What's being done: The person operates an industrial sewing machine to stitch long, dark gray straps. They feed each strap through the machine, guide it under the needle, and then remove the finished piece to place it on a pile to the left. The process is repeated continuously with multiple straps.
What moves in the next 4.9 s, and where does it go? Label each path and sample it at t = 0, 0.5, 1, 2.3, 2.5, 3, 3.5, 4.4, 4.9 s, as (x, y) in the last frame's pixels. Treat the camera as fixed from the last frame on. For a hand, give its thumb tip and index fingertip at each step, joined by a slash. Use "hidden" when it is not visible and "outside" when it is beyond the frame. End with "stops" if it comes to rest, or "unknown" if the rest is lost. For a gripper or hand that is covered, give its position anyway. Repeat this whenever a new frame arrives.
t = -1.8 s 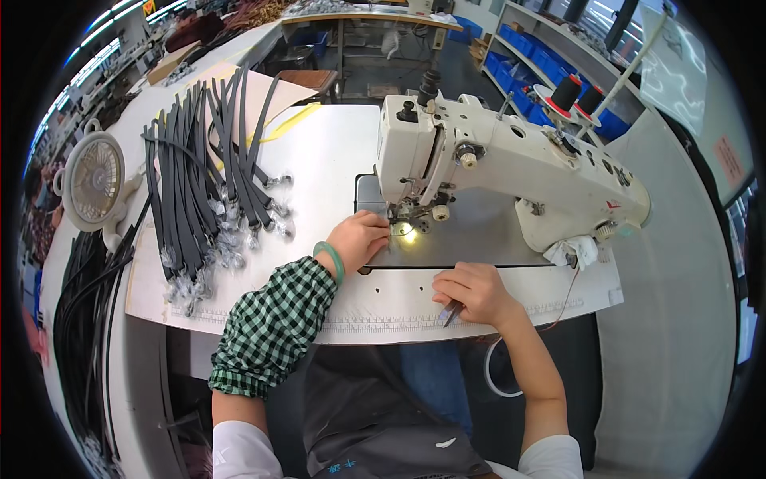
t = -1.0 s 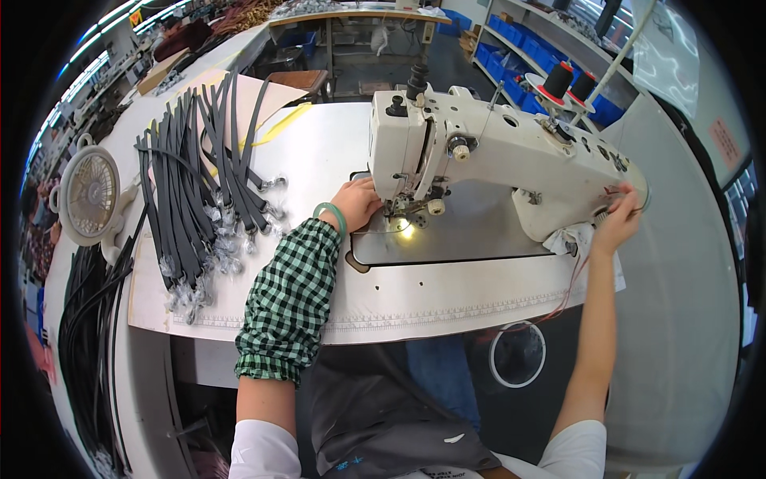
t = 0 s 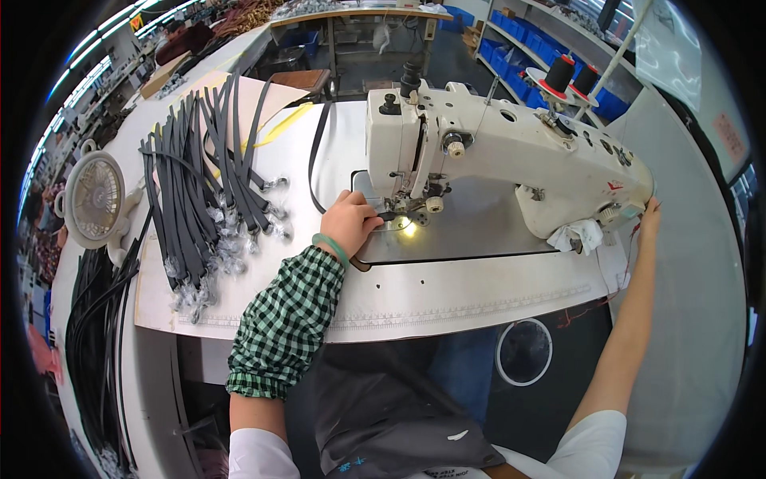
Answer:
dark gray strap with metal clasp: (314, 182) (317, 180) (318, 180) (315, 179) (317, 178) (334, 225) (331, 224) (357, 330) (413, 368)
left hand: (378, 222)/(373, 218) (378, 219)/(379, 214) (380, 219)/(380, 215) (376, 214)/(376, 211) (379, 213)/(379, 210) (392, 258)/(386, 253) (391, 252)/(390, 250) (415, 338)/(412, 321) (414, 400)/(425, 385)
right hand: (652, 195)/(645, 196) (652, 194)/(645, 198) (652, 207)/(644, 203) (656, 174)/(657, 177) (654, 193)/(647, 198) (644, 207)/(636, 201) (649, 227)/(643, 222) (409, 292)/(396, 281) (409, 294)/(402, 287)

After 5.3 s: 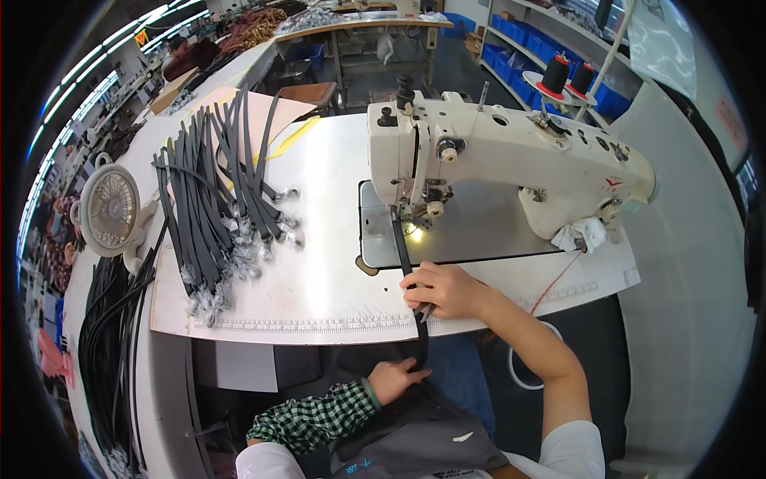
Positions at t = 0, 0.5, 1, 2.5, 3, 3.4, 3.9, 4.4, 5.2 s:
dark gray strap with metal clasp: (423, 354) (417, 337) (413, 325) (407, 266) (404, 257) (401, 241) (401, 239) (399, 235) (395, 226)
small thread snips on a red string: (425, 313) (428, 312) (425, 313) (427, 312) (428, 313) (428, 313) (430, 311) (426, 286) (619, 208)
left hand: (415, 380)/(431, 370) (390, 296)/(402, 271) (393, 265)/(396, 237) (399, 267)/(399, 237) unknown
right hand: (418, 304)/(415, 300) (420, 307)/(416, 302) (412, 310)/(410, 301) (418, 304)/(412, 296) (417, 307)/(412, 298) (418, 306)/(412, 298) (421, 303)/(412, 294) (421, 280)/(410, 272) (650, 186)/(636, 188)

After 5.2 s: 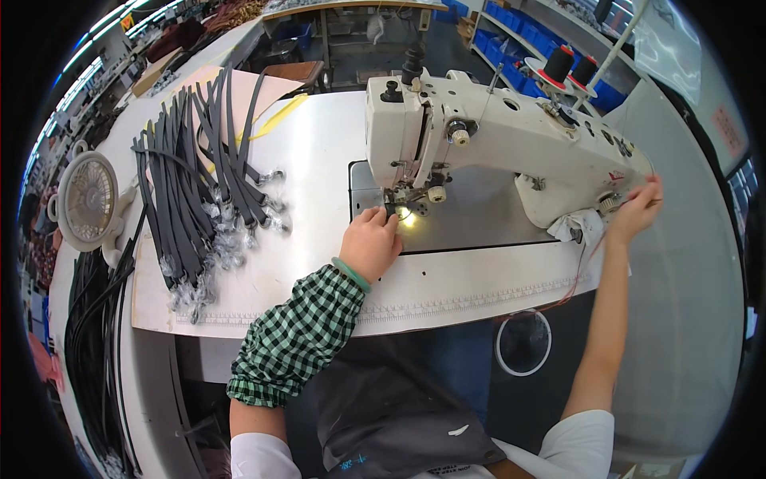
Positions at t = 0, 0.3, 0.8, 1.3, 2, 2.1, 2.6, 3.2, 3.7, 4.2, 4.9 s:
right hand: (653, 185)/(638, 186) (662, 170)/(661, 169) (649, 194)/(644, 193) (663, 187)/(665, 185) (655, 179)/(653, 183) (664, 179)/(659, 184) (660, 187)/(658, 190) (656, 193)/(646, 192) (657, 184)/(648, 187) (658, 182)/(653, 185) (652, 194)/(643, 194)

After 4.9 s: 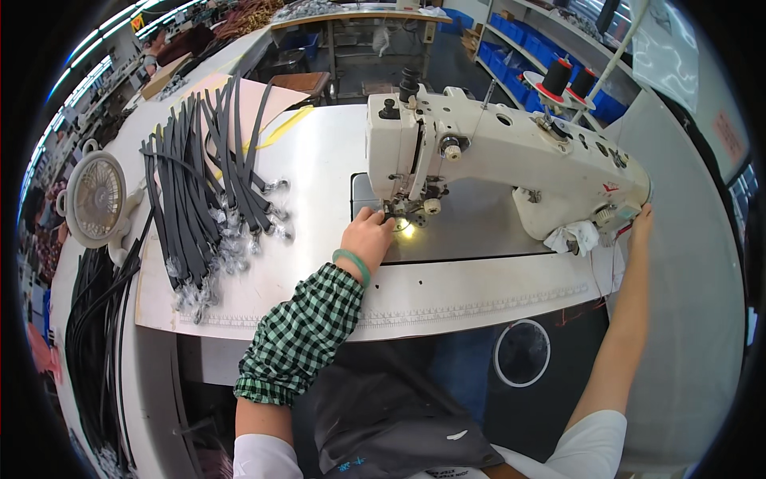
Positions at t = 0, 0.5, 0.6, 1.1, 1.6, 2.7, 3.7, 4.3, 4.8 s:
dark gray strap with metal clasp: (389, 214) (388, 209) (363, 184) (365, 135) (365, 135) hidden hidden hidden hidden
dark gray strap with metal clasp: hidden hidden hidden hidden (226, 173) (386, 311) (376, 309) (384, 304) (396, 311)
left hand: (387, 233)/(389, 226) (384, 233)/(390, 219) (360, 213)/(359, 208) (340, 204)/(343, 183) (262, 253)/(265, 243) (315, 231)/(327, 200) (371, 242)/(378, 231) (375, 243)/(390, 229) (381, 246)/(391, 228)
right hand: (647, 202)/(638, 202) (654, 200)/(648, 200) (646, 174)/(645, 178) (650, 207)/(643, 206) (507, 275)/(505, 274) (400, 368)/(396, 374) (646, 194)/(642, 193) (645, 161)/(646, 167) (645, 203)/(642, 204)

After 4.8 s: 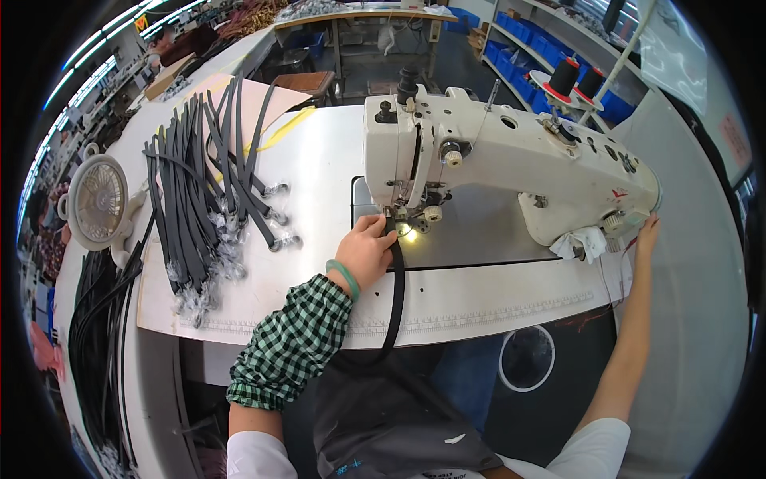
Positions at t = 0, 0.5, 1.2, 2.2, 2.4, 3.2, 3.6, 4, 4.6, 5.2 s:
sewing machine handwheel: (655, 196) (648, 193) (652, 194) (641, 190) (641, 190) (644, 191) (649, 193) (646, 191) (653, 193) (656, 194)
right hand: (649, 206)/(646, 206) (652, 201)/(645, 202) (649, 211)/(643, 209) (649, 203)/(645, 204) (648, 164)/(647, 168) (652, 169)/(652, 176) (655, 187)/(651, 197) (654, 178)/(648, 189) (652, 209)/(646, 207) (656, 199)/(652, 201)

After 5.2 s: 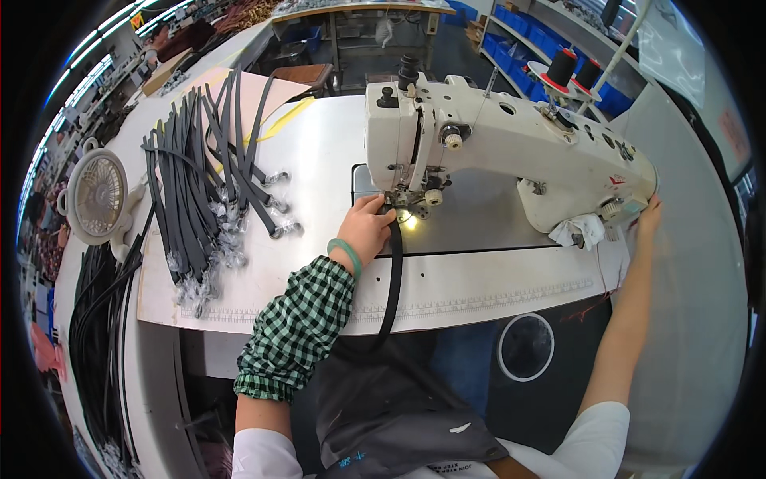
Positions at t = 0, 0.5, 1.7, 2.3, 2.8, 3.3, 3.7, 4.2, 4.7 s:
dark gray strap with metal clasp: hidden hidden hidden (335, 142) (326, 143) (323, 137) (322, 143) (309, 144) (122, 181)
small thread snips on a red string: hidden (588, 225) (433, 290) (414, 236) (373, 205) (392, 251) (409, 292) (411, 293) (417, 287)
left hand: (380, 227)/(391, 212) (379, 241)/(390, 232) (380, 152)/(375, 141) (344, 224)/(337, 195) (349, 233)/(344, 200) (346, 232)/(344, 200) (346, 231)/(342, 197) (321, 206)/(314, 187) (53, 340)/(53, 317)
right hand: (651, 189)/(647, 191) (585, 213)/(581, 205) (414, 295)/(406, 272) (414, 244)/(420, 230) (384, 220)/(387, 212) (374, 218)/(373, 210) (392, 282)/(386, 274) (397, 282)/(396, 277) (399, 281)/(397, 274)

